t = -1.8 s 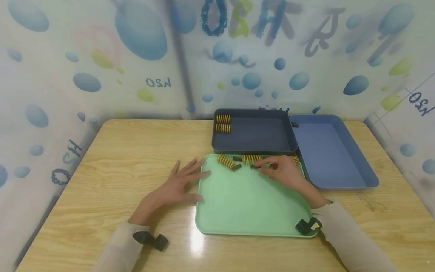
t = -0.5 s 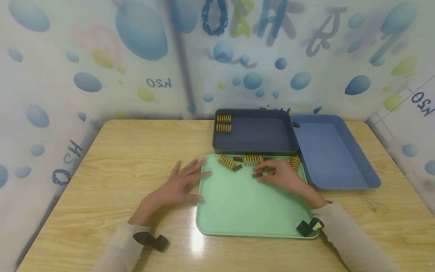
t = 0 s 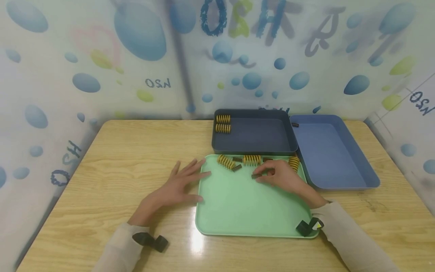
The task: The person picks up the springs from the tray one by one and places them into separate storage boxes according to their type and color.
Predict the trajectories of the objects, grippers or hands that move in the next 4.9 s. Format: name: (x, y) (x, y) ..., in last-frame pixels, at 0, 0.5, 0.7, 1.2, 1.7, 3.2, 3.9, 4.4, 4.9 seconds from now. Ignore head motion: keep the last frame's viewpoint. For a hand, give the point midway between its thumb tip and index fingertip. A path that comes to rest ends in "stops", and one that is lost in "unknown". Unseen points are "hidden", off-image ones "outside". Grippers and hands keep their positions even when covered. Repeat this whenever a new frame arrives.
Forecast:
small dark brown spring: (256, 176) (257, 174) (260, 168) (279, 152) (297, 135) (305, 130) (305, 128) (304, 124) (304, 124)
right hand: (251, 177) (253, 175) (257, 169) (276, 152) (292, 135) (302, 130) (302, 129) (306, 123) (309, 129)

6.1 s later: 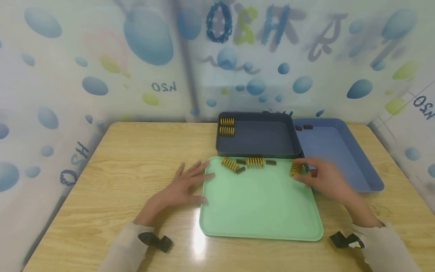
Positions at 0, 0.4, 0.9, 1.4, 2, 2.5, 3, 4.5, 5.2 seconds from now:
large yellow spring: (296, 169) (296, 169) (296, 169) (289, 172) (277, 172) (275, 175) (273, 179) (255, 143) (245, 133)
right hand: (289, 170) (292, 174) (292, 174) (285, 176) (272, 169) (271, 173) (268, 179) (250, 142) (239, 131)

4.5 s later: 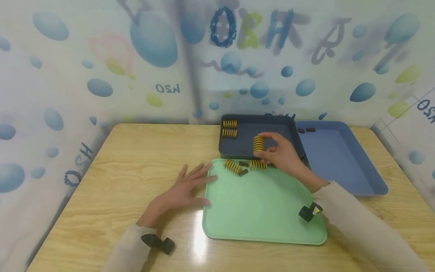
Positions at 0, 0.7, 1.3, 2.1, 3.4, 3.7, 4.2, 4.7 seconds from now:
large yellow spring: (258, 145) (248, 135) (241, 132) (240, 128) stops
right hand: (253, 145) (242, 134) (235, 131) (236, 127) (238, 122) (245, 126) (267, 142) (273, 157)

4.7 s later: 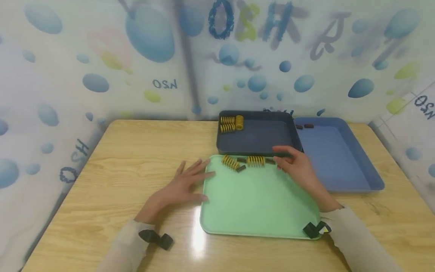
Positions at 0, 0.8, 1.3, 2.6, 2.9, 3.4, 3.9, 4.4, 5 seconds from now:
small dark brown spring: (270, 161) (271, 162) (270, 165) (269, 170) (272, 165) (296, 147) (308, 132) (305, 127) (303, 134)
right hand: (271, 154) (267, 163) (266, 167) (264, 171) (269, 167) (290, 148) (304, 133) (303, 128) (298, 133)

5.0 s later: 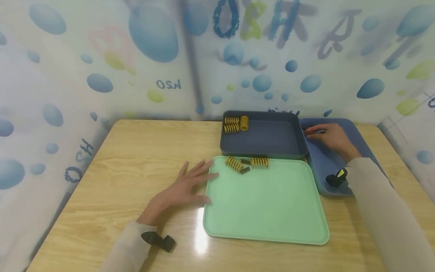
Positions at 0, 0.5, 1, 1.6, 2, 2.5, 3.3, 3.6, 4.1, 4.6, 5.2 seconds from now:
large yellow spring: (260, 162) (260, 162) (260, 162) (260, 162) (260, 162) (260, 162) (260, 162) (259, 162) (260, 167) (261, 167) (262, 171)
right hand: (304, 135) (303, 135) (304, 133) (313, 127) (311, 135) (279, 151) (265, 162) (264, 164) (262, 167) stops

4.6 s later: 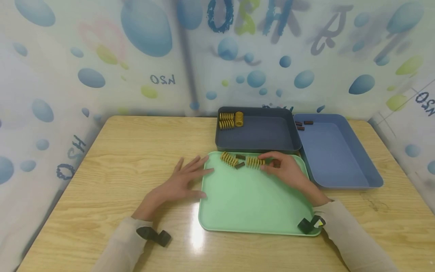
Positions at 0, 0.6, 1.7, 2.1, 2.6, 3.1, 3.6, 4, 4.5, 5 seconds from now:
large yellow spring: (256, 162) (257, 167) (256, 171) (256, 170) (257, 168) (261, 148) (260, 130) (259, 123) (255, 122) (252, 119)
right hand: (256, 163) (255, 165) (254, 172) (253, 171) (255, 168) (259, 149) (258, 131) (256, 124) (251, 123) (249, 120)

